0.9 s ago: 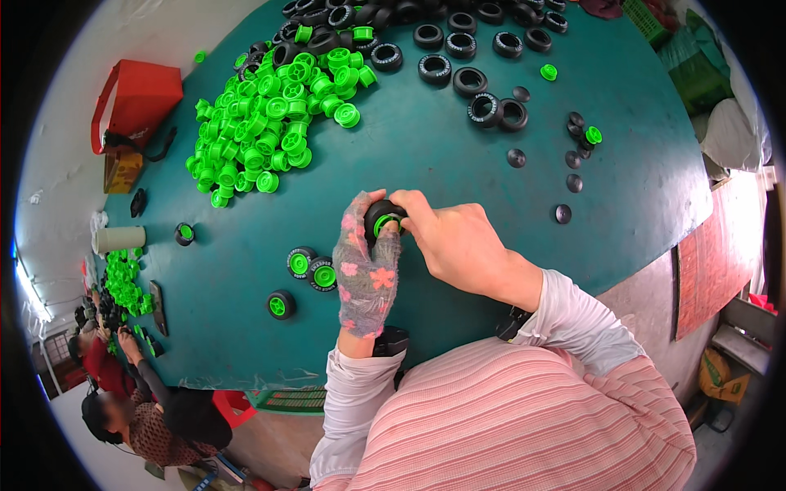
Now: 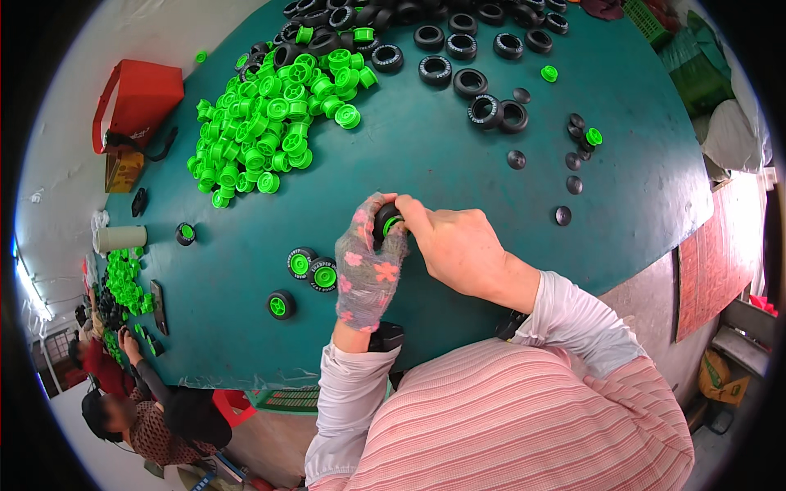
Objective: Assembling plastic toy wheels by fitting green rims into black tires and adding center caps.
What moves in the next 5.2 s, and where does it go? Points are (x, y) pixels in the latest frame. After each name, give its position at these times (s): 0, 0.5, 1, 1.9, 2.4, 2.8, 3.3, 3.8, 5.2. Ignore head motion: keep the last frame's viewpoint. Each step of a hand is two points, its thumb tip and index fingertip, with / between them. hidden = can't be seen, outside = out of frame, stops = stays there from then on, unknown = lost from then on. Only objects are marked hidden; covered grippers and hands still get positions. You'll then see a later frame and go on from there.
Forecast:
black toy tire with green rim: (391, 222) (394, 217) (396, 214) (404, 217) (407, 224) (403, 229) (406, 222) (409, 227) (309, 307)
small yellow-handled tool: hidden hidden hidden hidden hidden (508, 224) (459, 224) (476, 262) (463, 170)
left hand: (402, 224)/(392, 198) (399, 220)/(385, 190) (403, 217)/(384, 183) (412, 219)/(394, 192) (415, 228)/(408, 198) (422, 235)/(413, 203) (390, 217)/(395, 190) (417, 250)/(394, 195) (312, 307)/(289, 299)
right hand: (414, 233)/(409, 207) (417, 227)/(412, 198) (422, 225)/(418, 198) (429, 229)/(423, 197) (439, 235)/(422, 200) (435, 238)/(419, 211) (420, 235)/(419, 201) (429, 225)/(418, 204) (426, 197)/(403, 176)

